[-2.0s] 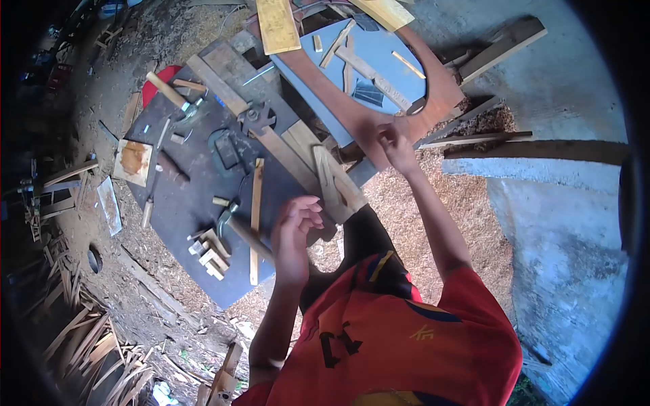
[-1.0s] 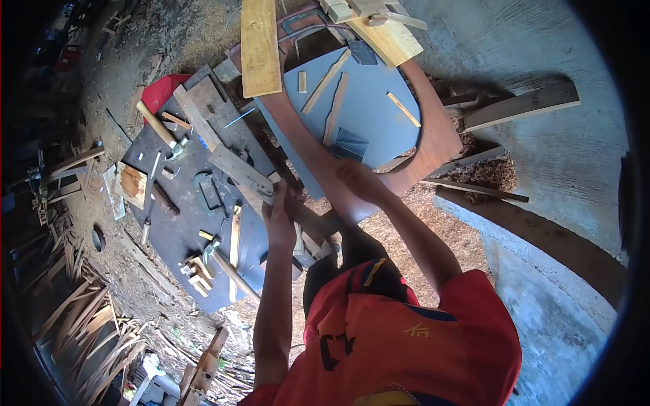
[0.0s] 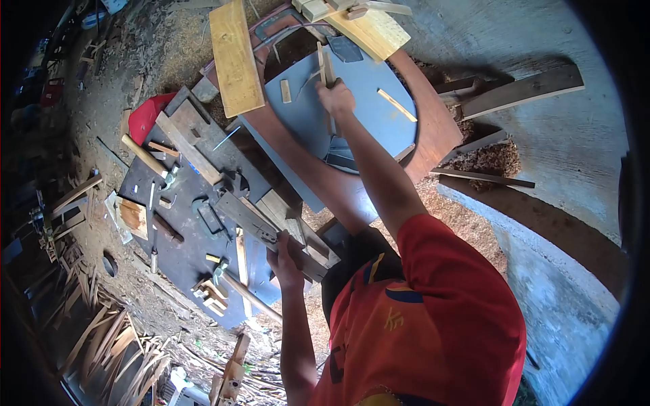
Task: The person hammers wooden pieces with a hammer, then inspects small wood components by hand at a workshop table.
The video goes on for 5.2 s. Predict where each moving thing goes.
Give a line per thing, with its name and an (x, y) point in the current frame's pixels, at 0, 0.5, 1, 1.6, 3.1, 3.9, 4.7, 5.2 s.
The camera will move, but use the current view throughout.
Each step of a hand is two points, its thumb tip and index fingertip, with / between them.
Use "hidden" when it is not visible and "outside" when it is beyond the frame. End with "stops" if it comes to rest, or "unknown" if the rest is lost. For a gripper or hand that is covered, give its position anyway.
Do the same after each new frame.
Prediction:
small pale wood block: (285, 91) (285, 91) (282, 83) (251, 225) (323, 404) (335, 376) (324, 383) (286, 372)
flat grey wooden plank: (269, 234) (272, 231) (268, 240) (237, 294) outside (315, 360) hidden hidden
bunch of thin wooden sticks: (328, 83) (389, 89) (286, 75) (268, 220) hidden hidden hidden hidden
left hand: (284, 234)/(287, 237) (290, 231)/(293, 235) (285, 238)/(290, 240) (266, 279)/(267, 265) outside (340, 384)/(342, 379) (326, 387)/(326, 384) (283, 381)/(284, 375)
right hand: (316, 85)/(332, 89) (388, 105)/(400, 95) (284, 94)/(302, 83) (254, 239)/(258, 235) outside (309, 355)/(306, 350) (321, 393)/(311, 389) (288, 381)/(281, 379)

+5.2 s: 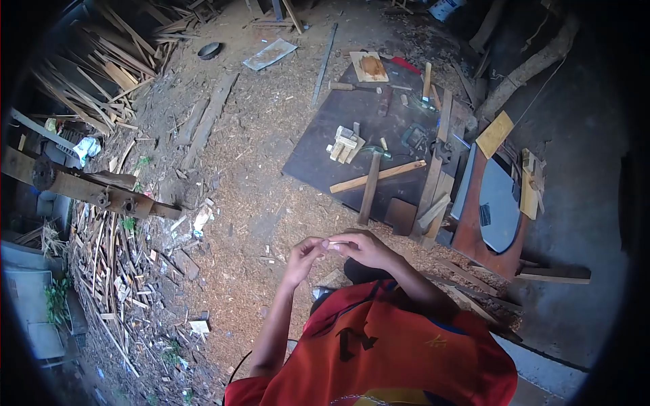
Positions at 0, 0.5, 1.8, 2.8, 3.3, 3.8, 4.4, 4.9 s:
claw hammer with wooden handle: (371, 183) (371, 183) (307, 223) (284, 227) (276, 219) (275, 216) (285, 226) (285, 224)
small pale wood block: (331, 245) (361, 191) (228, 186) (265, 222) (265, 222) (265, 221) (265, 221) (275, 226)
left hand: (324, 244)/(327, 243) (354, 196)/(355, 190) (227, 193)/(226, 193) (265, 225)/(263, 224) (265, 226)/(263, 223) (265, 226)/(263, 223) (263, 224)/(262, 223) (270, 221)/(271, 226)
right hand: (339, 248)/(330, 239) (367, 193)/(360, 185) (299, 229)/(302, 224) (278, 228)/(281, 227) (270, 224)/(271, 219) (269, 221)/(271, 217) (279, 225)/(283, 228) (278, 228)/(282, 219)

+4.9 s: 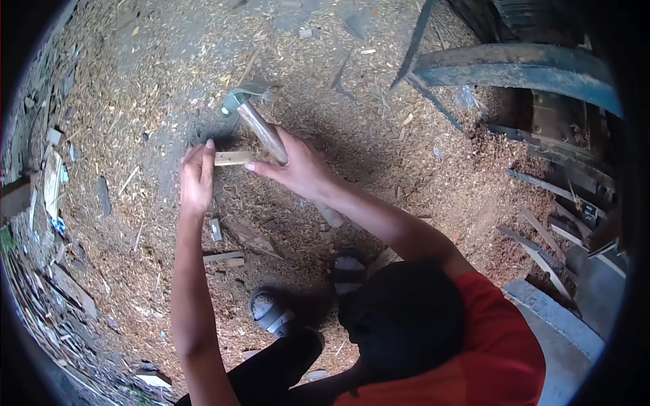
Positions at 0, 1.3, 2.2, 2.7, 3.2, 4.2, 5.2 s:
claw hammer with wooden handle: (271, 144) (377, 88) (404, 148) (380, 125) (391, 119) (376, 117) (369, 122)
small pale wood block: (234, 158) (296, 80) (348, 81) (337, 89) (338, 90) (338, 89) (334, 96)
left hand: (211, 144)/(215, 158) (291, 89)/(286, 89) (344, 83)/(333, 85) (333, 95)/(326, 102) stops
right hand: (252, 168)/(262, 128) (381, 102)/(373, 73) (400, 152)/(400, 138) (376, 126)/(378, 112) (381, 126)/(389, 106) (372, 125)/(379, 103) (369, 126)/(375, 105)

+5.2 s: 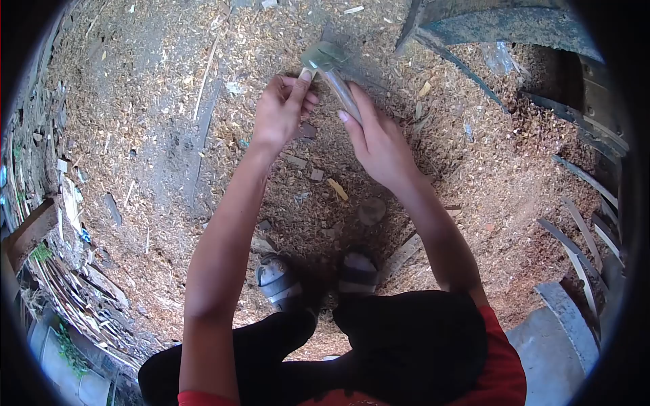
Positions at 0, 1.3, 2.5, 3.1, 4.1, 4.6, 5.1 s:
claw hammer with wooden handle: (350, 107) (408, 149) (364, 311) (344, 318) (376, 323) (400, 311) (438, 355)
small pale wood block: (308, 74) (221, 131) (268, 266) hidden hidden (357, 236) (357, 266)
left hand: (307, 73)/(304, 87) (222, 151)/(208, 146) (299, 291)/(280, 264) (297, 305)/(287, 289) (335, 290)/(333, 289) (362, 242)/(351, 234) (347, 263)/(357, 246)
right hand: (349, 112)/(358, 80) (382, 163)/(395, 90) (349, 308)/(352, 270) (340, 326)/(344, 293) (367, 309)/(367, 308) (396, 294)/(393, 295) (433, 348)/(425, 346)

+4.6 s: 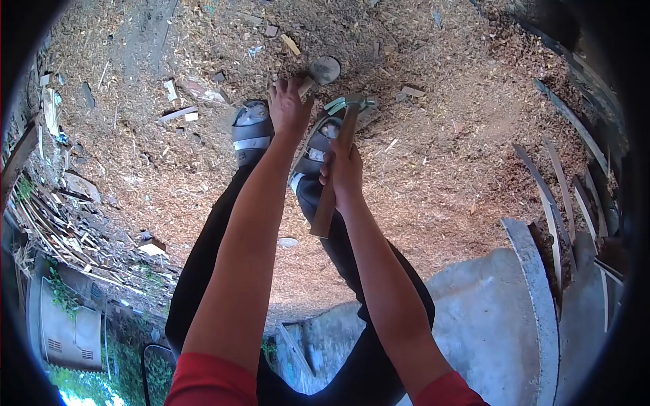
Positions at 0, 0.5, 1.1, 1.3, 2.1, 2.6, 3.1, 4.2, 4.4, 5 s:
claw hammer with wooden handle: (338, 162) (366, 199) outside outside outside outside outside hidden outside outside
small pale wood block: (305, 87) (286, 88) (280, 71) (278, 103) (278, 205) (16, 188) (155, 267) (234, 395) (236, 319) (249, 227)
left hand: (309, 94)/(299, 85) (272, 80)/(289, 74) unknown
right hand: (334, 140)/(333, 145) (356, 182)/(351, 185) outside/(336, 376) outside outside outside outside unknown

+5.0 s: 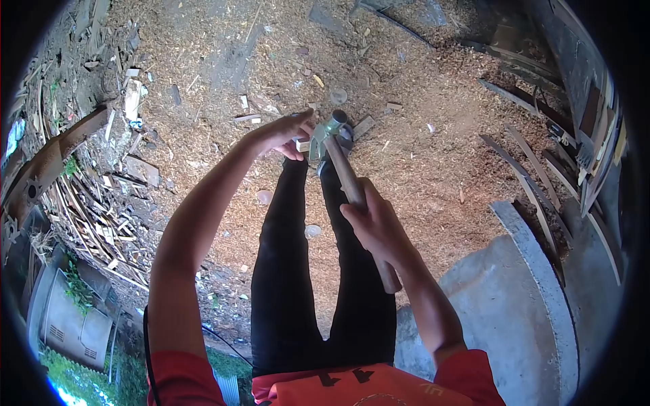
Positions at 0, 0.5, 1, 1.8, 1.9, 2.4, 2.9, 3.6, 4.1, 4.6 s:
claw hammer with wooden handle: (354, 195) (323, 156) (318, 154) (325, 162) (332, 171) (345, 162) (351, 164) (350, 177) outside outside
small pale wood block: (304, 145) hidden hidden hidden (319, 134) (319, 134) (319, 134) (298, 133) (313, 186) hidden
left hand: (312, 108)/(309, 128) (299, 125)/(293, 128) (297, 128)/(296, 138) (325, 139)/(336, 152) (328, 143)/(338, 160) (307, 133)/(315, 137) (318, 144)/(315, 140) (302, 137)/(297, 129) unknown
right hand: (347, 207)/(352, 191) (314, 148)/(325, 150) (314, 148)/(322, 149) (316, 152)/(326, 153) (323, 161)/(331, 166) (333, 152)/(338, 157) (344, 155)/(344, 159) (343, 177)/(349, 177) outside outside

